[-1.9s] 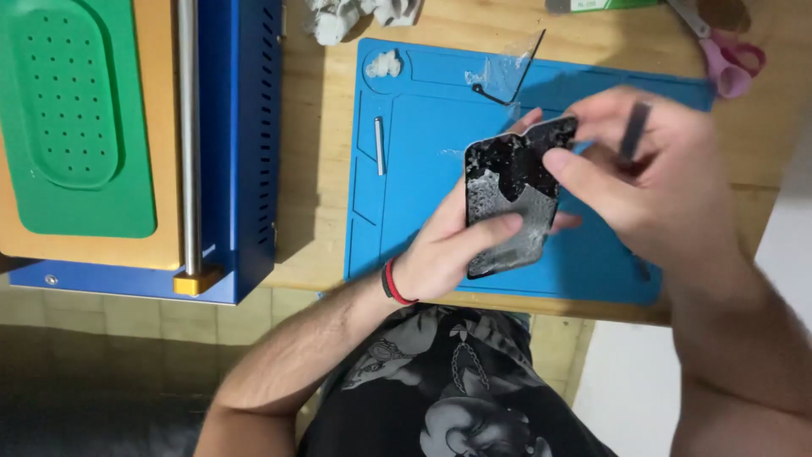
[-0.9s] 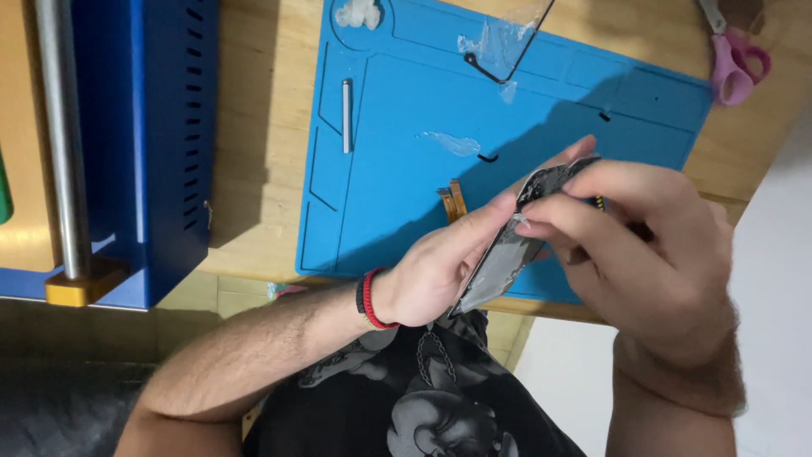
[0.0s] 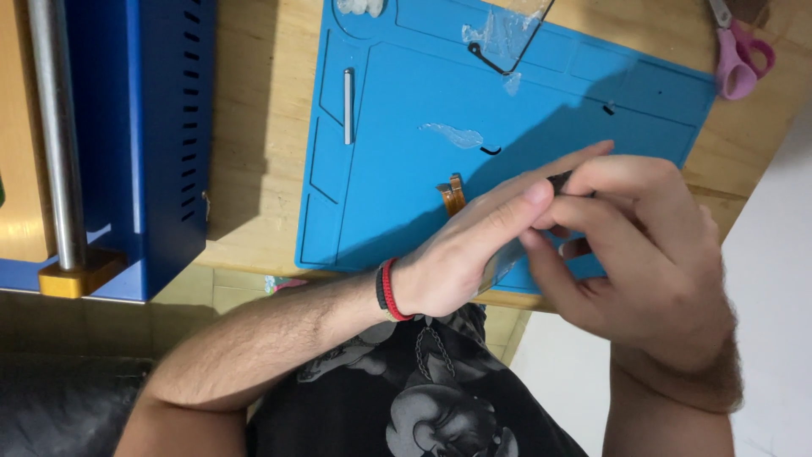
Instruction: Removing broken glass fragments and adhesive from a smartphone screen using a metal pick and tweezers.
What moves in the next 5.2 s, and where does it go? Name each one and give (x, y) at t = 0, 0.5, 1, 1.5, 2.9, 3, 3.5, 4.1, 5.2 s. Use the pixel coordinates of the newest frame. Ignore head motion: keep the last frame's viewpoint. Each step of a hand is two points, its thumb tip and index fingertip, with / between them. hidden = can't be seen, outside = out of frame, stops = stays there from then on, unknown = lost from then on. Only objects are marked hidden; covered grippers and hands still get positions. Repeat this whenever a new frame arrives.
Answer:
cracked smartphone screen: (510, 251) (522, 210) (489, 193) (429, 203) (456, 189) (462, 197) (496, 205) (485, 154) (439, 215)
metal scalpel: hidden hidden (589, 249) (646, 110) (517, 232) (506, 242) (546, 230) (559, 251) (478, 292)
left hand: (549, 185)/(609, 148) (519, 163)/(591, 141) (455, 105)/(548, 83) (376, 119)/(500, 96) (428, 140)/(492, 108) (437, 140)/(514, 124) (486, 130)/(571, 91) (441, 146)/(516, 55) (388, 253)/(352, 289)
right hand: (538, 217)/(544, 221) (528, 210)/(537, 203) (498, 253)/(510, 240) (548, 97)/(569, 91) (450, 186)/(460, 142) (463, 182)/(458, 159) (543, 161)/(519, 179) (464, 205)/(496, 175) (398, 266)/(413, 247)

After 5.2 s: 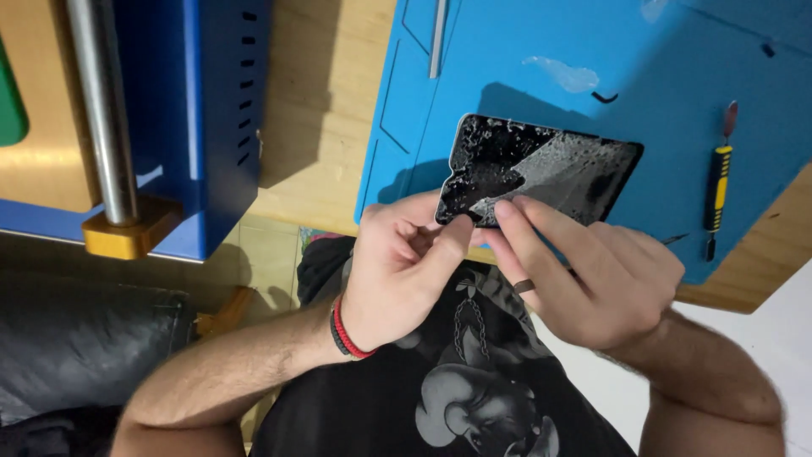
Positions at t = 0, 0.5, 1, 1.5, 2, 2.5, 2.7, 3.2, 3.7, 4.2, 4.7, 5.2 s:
cracked smartphone screen: (539, 175) (537, 172) (535, 175) (535, 174) (534, 169) (608, 144) (673, 82) (654, 262) (616, 129) (559, 73) (574, 101) (607, 100)
metal scalpel: (577, 270) (590, 264) (590, 262) (590, 262) (592, 259) (703, 218) hidden hidden hidden (686, 233) (716, 234) (707, 234)
left hand: (468, 217)/(428, 256) (468, 219)/(446, 255) (468, 224)/(467, 249) (467, 223)/(457, 250) (463, 217)/(434, 252) (525, 166)/(491, 210) outside/(635, 47) (590, 126)/(685, 188) (564, 80)/(682, 85) (476, 39)/(638, 28) (493, 72)/(642, 76) (513, 59)/(676, 91)
right hand: (479, 232)/(499, 211) (478, 246)/(496, 211) (478, 250)/(498, 214) (482, 249)/(500, 212) (484, 243)/(498, 212) (572, 238)/(690, 100) (640, 209)/(733, 58) (684, 229)/(626, 196) unknown

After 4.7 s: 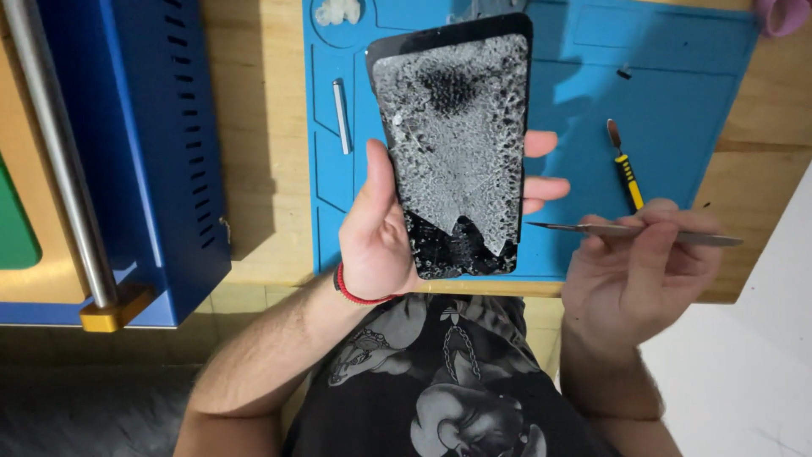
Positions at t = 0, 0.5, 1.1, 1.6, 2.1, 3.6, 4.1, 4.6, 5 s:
cracked smartphone screen: (457, 150) (464, 148) (459, 167) (453, 170) (448, 177) (463, 197) (467, 200) (458, 204) (453, 205)
metal scalpel: (634, 234) (633, 234) (554, 301) (547, 288) (541, 294) (530, 315) (532, 316) (527, 311) (528, 308)
left hand: (376, 144)/(516, 118) (380, 135)/(521, 130) (389, 123)/(521, 128) (404, 167)/(472, 119) (475, 269)/(467, 175) (450, 299)/(478, 187) (448, 303)/(478, 188) (440, 302)/(471, 198) (446, 317)/(458, 182)
right hand: (665, 223)/(658, 222) (662, 226)/(661, 223) (566, 349)/(575, 325) (556, 326)/(563, 311) (553, 321)/(553, 316) (557, 340)/(546, 338) (562, 342)/(549, 342) (556, 335)/(545, 336) (564, 330)/(550, 324)

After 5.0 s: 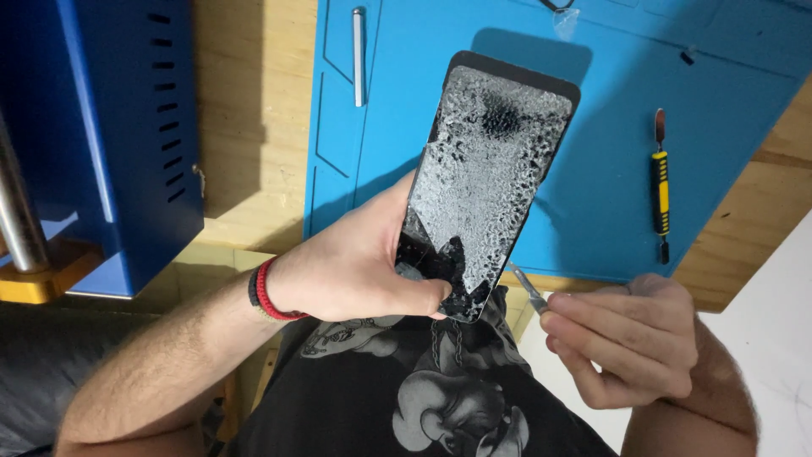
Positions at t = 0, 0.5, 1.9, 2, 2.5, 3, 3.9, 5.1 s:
cracked smartphone screen: (486, 187) (516, 194) (459, 86) (460, 85) (497, 76) (527, 87) (529, 81) (523, 59)
metal scalpel: (540, 305) (752, 158) (624, 139) stops
small glass shard: hidden hidden hidden hidden hidden (548, 171) (612, 130) outside
left hand: (462, 311)/(495, 161) (463, 296)/(471, 133) (495, 177)/(447, 123) (496, 176)/(451, 121) (510, 186)/(450, 77) (513, 187)/(488, 90) (512, 190)/(477, 72) (489, 210)/(444, 59)
right hand: (572, 329)/(559, 322) (759, 202)/(747, 181) (515, 153)/(558, 145) (514, 155)/(559, 148) (563, 165)/(582, 174) (536, 180)/(561, 163) (638, 103)/(627, 102) outside

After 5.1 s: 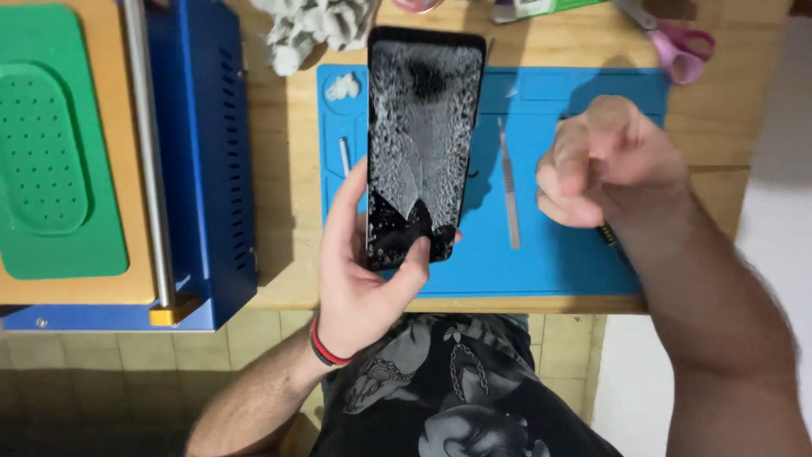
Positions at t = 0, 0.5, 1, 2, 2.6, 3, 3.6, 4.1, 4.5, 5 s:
cracked smartphone screen: (421, 150) (508, 51) (505, 163) (460, 130) (449, 146) (443, 140) (445, 149) stops
left hand: (428, 241)/(376, 159) (479, 141)/(469, 29) (470, 153)/(491, 77) (388, 128)/(463, 93) (483, 136)/(478, 126) (485, 135)/(479, 127) (496, 149)/(482, 140) stops
right hand: (617, 162)/(567, 148) (734, 51)/(713, 190) (570, 160)/(549, 154) (498, 142)/(510, 132) (508, 139)/(526, 143) (506, 138)/(520, 141) (518, 141)/(525, 149) (510, 156)/(526, 151) (514, 156)/(532, 155) (512, 166)/(531, 158)

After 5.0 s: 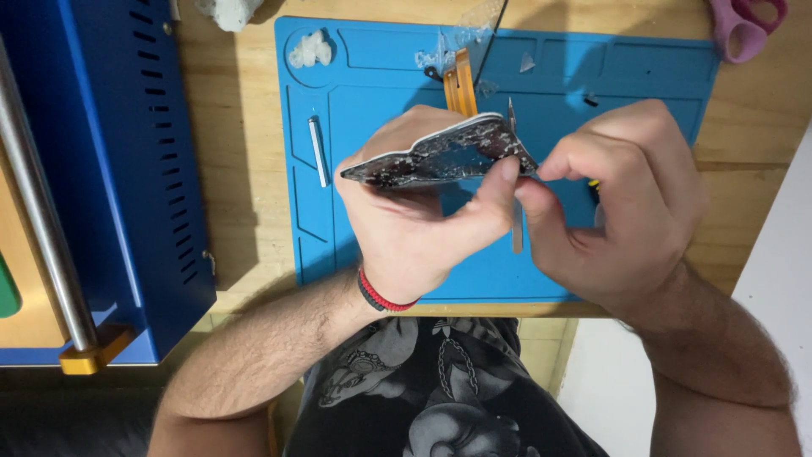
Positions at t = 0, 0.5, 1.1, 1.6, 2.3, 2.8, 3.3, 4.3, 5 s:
cracked smartphone screen: (444, 157) (447, 204) (472, 271) (478, 275) (443, 142) (327, 84) (422, 120) (481, 159) (479, 154)
metal scalpel: (516, 190) (516, 190) (516, 190) (516, 190) (516, 190) (516, 190) (543, 218) (646, 100) (624, 106)
left hand: (512, 164)/(497, 153) (515, 198)/(515, 184) (552, 260)/(535, 266) (538, 308)/(536, 254) (499, 166)/(494, 114) (271, 42)/outside (343, 63)/(374, 30) (490, 107)/(470, 136) (484, 99)/(461, 133)
right hand: (531, 181)/(553, 167) (547, 184)/(559, 179) (557, 223)/(583, 235) (569, 225)/(587, 222) (513, 157)/(555, 162) (534, 192)/(527, 185) (561, 219)/(534, 225) (676, 80)/(666, 82) (639, 92)/(633, 90)

